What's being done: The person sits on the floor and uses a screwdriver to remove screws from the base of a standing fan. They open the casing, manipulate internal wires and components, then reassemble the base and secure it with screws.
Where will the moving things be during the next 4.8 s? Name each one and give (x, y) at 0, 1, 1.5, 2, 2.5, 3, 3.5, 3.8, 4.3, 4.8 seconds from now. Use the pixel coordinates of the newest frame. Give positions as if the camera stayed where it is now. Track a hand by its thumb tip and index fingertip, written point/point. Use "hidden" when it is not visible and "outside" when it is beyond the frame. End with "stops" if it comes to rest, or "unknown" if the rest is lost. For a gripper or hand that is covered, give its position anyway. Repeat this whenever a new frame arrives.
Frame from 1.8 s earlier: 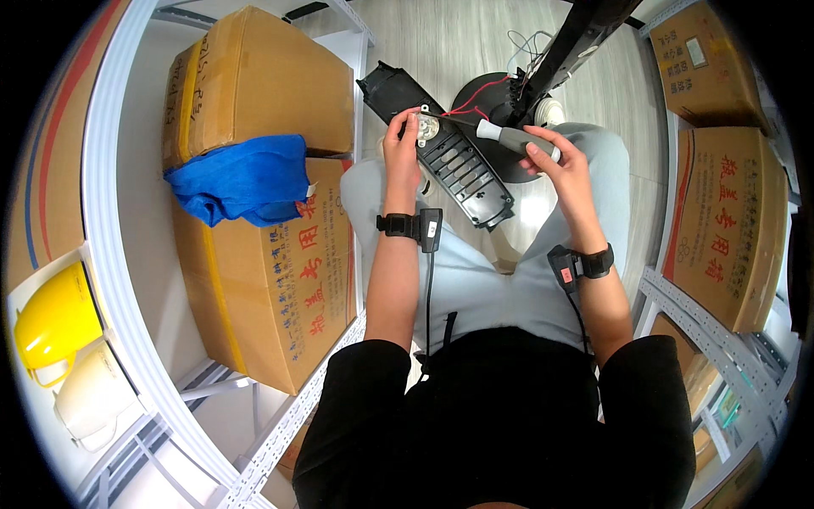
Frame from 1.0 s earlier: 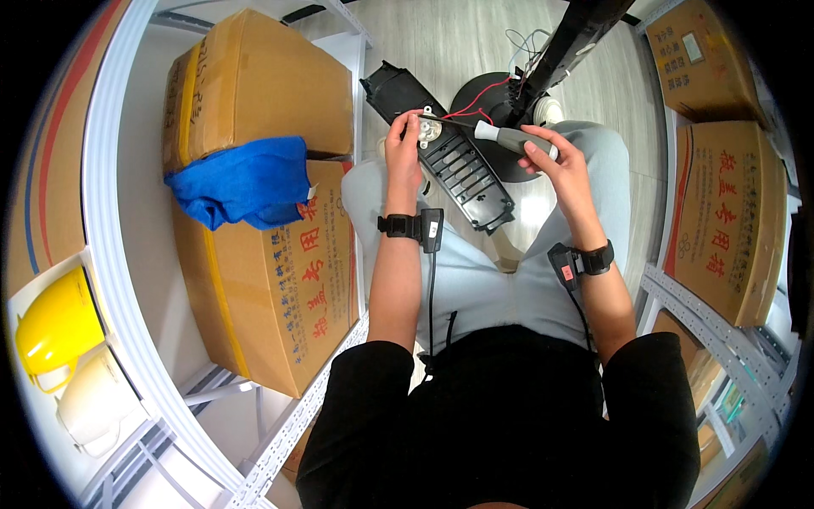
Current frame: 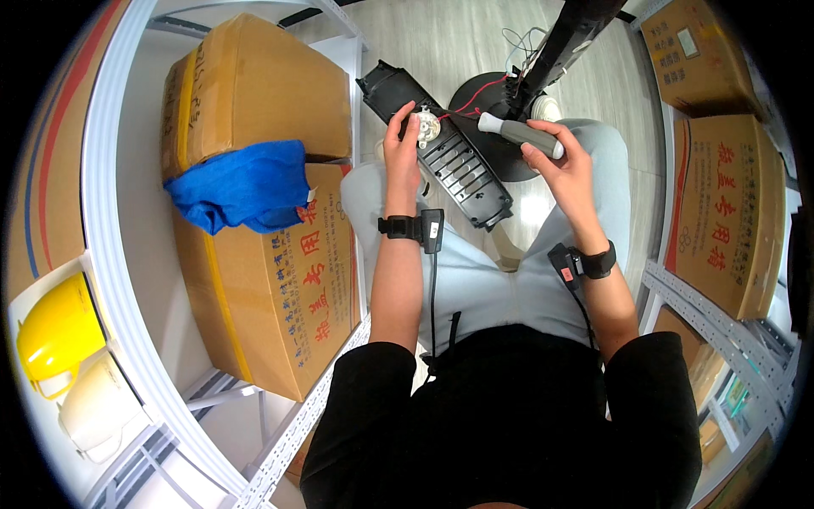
gray-handled screwdriver: (509, 129) (470, 117) (465, 107) (477, 107) (489, 105) (493, 106) (488, 109) (491, 108) (486, 109) (490, 102)
left hand: (415, 116)/(413, 104) (437, 125)/(419, 101) (441, 126)/(422, 101) (447, 130)/(427, 102) (446, 127)/(410, 106) stops
right hand: (523, 148)/(528, 125) (469, 130)/(479, 106) (461, 113)/(466, 80) (473, 106)/(481, 74) (496, 110)/(501, 76) (498, 106)/(507, 76) (489, 112)/(504, 82) (490, 106)/(507, 78) (490, 114)/(496, 83) (501, 106)/(507, 76)

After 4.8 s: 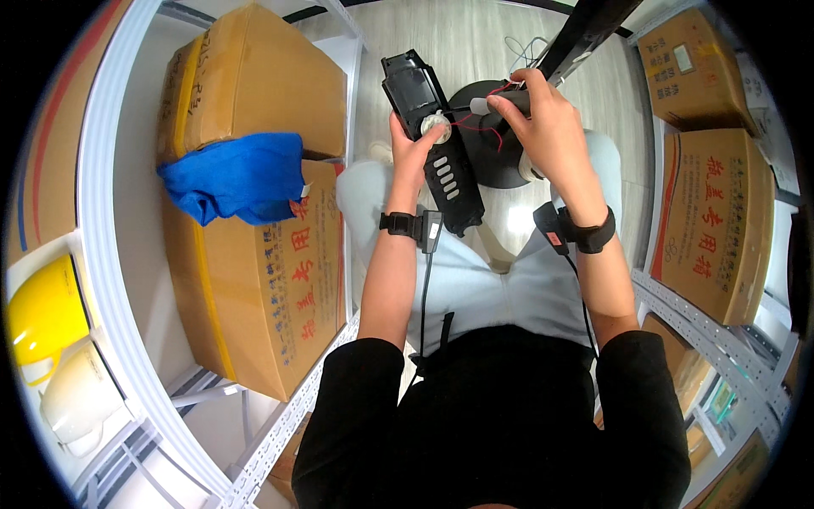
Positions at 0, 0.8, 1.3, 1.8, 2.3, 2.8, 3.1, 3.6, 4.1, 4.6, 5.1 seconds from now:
black plastic fan control cover: (435, 141) (435, 139) (432, 136) (428, 131) (427, 130) (425, 133) (419, 123) (416, 125) (416, 122) (415, 116) (431, 115)
gray-handled screwdriver: (493, 104) (492, 101) (490, 105) (490, 108) (499, 104) (591, 126) (532, 117) (520, 113) (512, 105) (518, 85) (514, 93)
wired switch block with gray buttons: hidden hidden hidden hidden hidden (506, 95) (506, 95) (508, 89) (491, 108) (456, 109) (436, 113)
left hand: (442, 125)/(413, 104) (443, 122)/(414, 102) (440, 121)/(406, 99) (436, 119)/(400, 97) (431, 116)/(400, 98) (400, 114)/(388, 103) (393, 111)/(385, 100) (387, 109)/(387, 100) (394, 107)/(388, 101) (408, 113)/(389, 95) (427, 115)/(410, 89)
right hand: (504, 109)/(511, 81) (505, 105)/(513, 81) (500, 111)/(509, 89) (501, 113)/(512, 89) (507, 110)/(523, 91) (597, 105)/(595, 94) (513, 120)/(526, 119) (514, 125)/(519, 101) (504, 114)/(508, 95) (492, 101)/(501, 88) (481, 94)/(480, 82)

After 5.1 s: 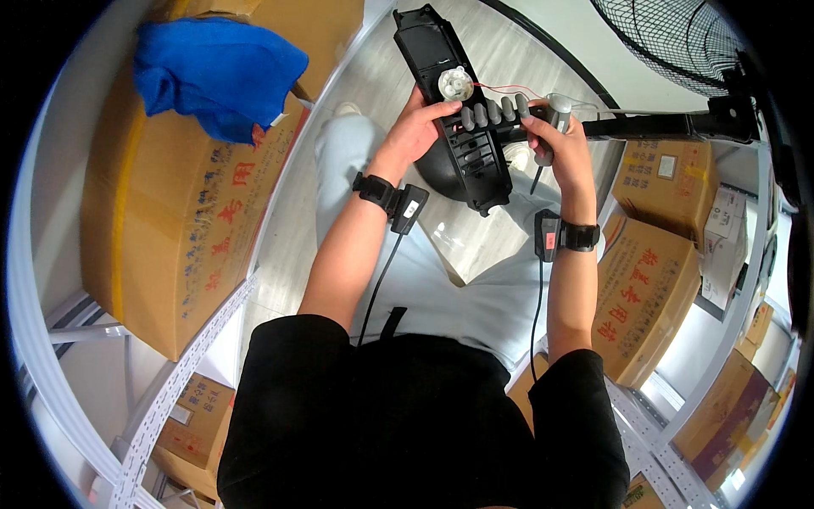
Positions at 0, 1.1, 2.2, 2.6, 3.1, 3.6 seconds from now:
black plastic fan control cover: (455, 107) (464, 116) (468, 122) stops
gray-handled screwdriver: (552, 134) (530, 124) (505, 137) (514, 140) (505, 140) (514, 141)
left hand: (455, 106)/(448, 74) (469, 132)/(460, 84) (472, 136)/(467, 92) stops
right hand: (525, 118)/(526, 107) (499, 116)/(517, 106) (474, 141)/(494, 112) (482, 146)/(495, 125) (476, 142)/(494, 124) (482, 139)/(492, 132)

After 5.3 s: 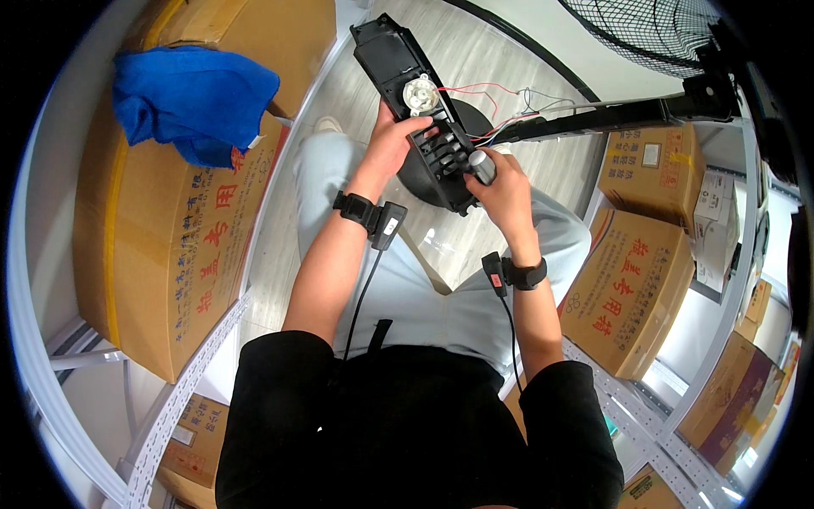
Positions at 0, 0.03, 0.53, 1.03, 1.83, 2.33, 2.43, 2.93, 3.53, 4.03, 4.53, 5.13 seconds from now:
gray-handled screwdriver: (482, 168) (482, 168) (498, 166) (491, 168) (482, 166) (485, 163) (478, 164) (478, 165) (482, 165) (476, 165) (499, 167) (497, 166)
right hand: (470, 176)/(483, 148) (470, 177)/(482, 150) (468, 173)/(479, 159) (470, 170)/(488, 150) (470, 169)/(482, 151) (464, 167)/(482, 152) (460, 168)/(479, 153) (462, 167)/(479, 153) (466, 167)/(484, 153) (464, 170)/(481, 152) (476, 162)/(492, 153) (471, 170)/(485, 180)

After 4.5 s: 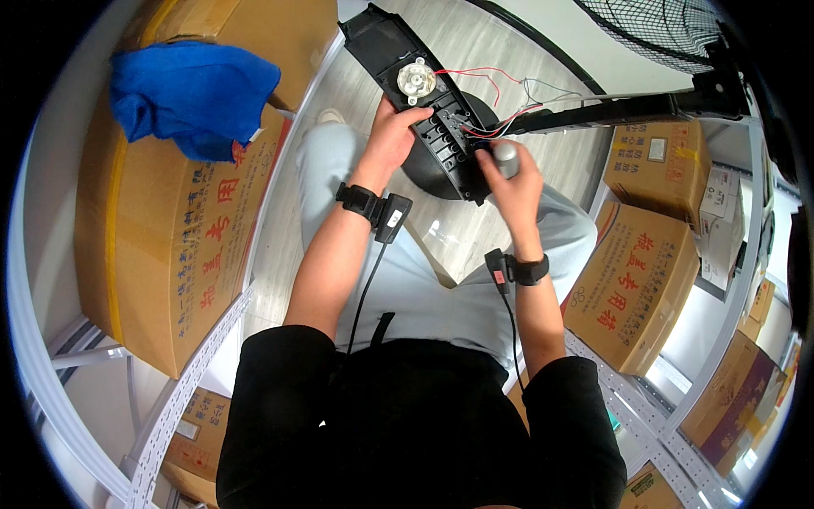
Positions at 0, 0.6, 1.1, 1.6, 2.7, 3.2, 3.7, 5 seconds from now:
black plastic fan control cover: (417, 101) (422, 104) (427, 106) (425, 104) (437, 103) (439, 106) (441, 106) (434, 105)
gray-handled screwdriver: (505, 159) (502, 158) (495, 157) (492, 157) (560, 151) (520, 112) (502, 98) (498, 101)
wired switch block with gray buttons: (452, 129) (449, 139) (450, 144) (448, 142) (448, 145) stops
left hand: (429, 108)/(420, 78) (429, 108)/(418, 78) (441, 116)/(424, 81) (438, 115)/(420, 81) (447, 119)/(426, 88) (454, 127)/(435, 93) stops
right hand: (481, 154)/(497, 145) (476, 162)/(490, 173) (468, 165)/(487, 171) (465, 164)/(484, 167) (548, 158)/(569, 138) (505, 120)/(525, 101) (487, 104)/(506, 87) (484, 105)/(503, 90)

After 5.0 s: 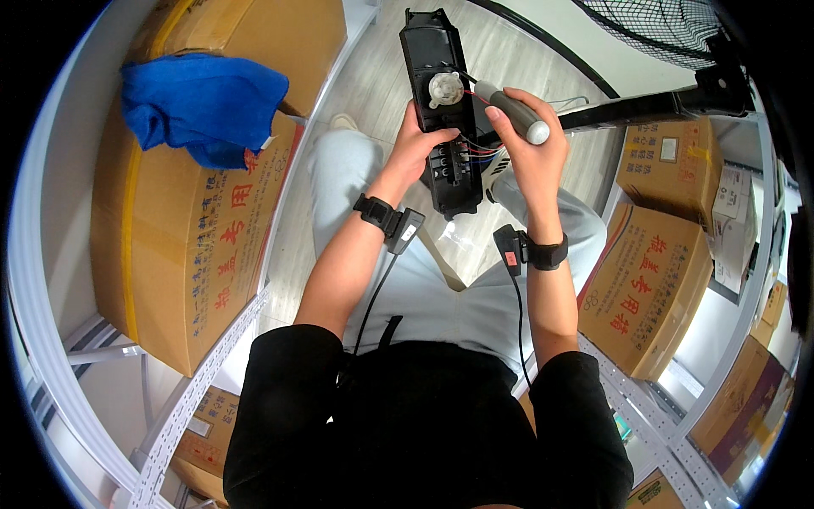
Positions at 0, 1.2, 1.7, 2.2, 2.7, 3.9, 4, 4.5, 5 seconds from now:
gray-handled screwdriver: (504, 107) (537, 160) (539, 161) (534, 163) (525, 166) (531, 158) (526, 157) (517, 154) (505, 135)
left hand: (457, 133)/(439, 98) (456, 129)/(452, 109) (445, 111)/(451, 115) (441, 109)/(448, 112) (437, 107)/(444, 110) (457, 129)/(453, 96) stops
right hand: (489, 112)/(508, 96) (544, 163)/(549, 148) (549, 163)/(550, 148) (543, 167)/(543, 151) (526, 176)/(533, 157) (530, 169)/(552, 157) (523, 169)/(546, 154) (513, 166)/(535, 151) (494, 137)/(528, 109)

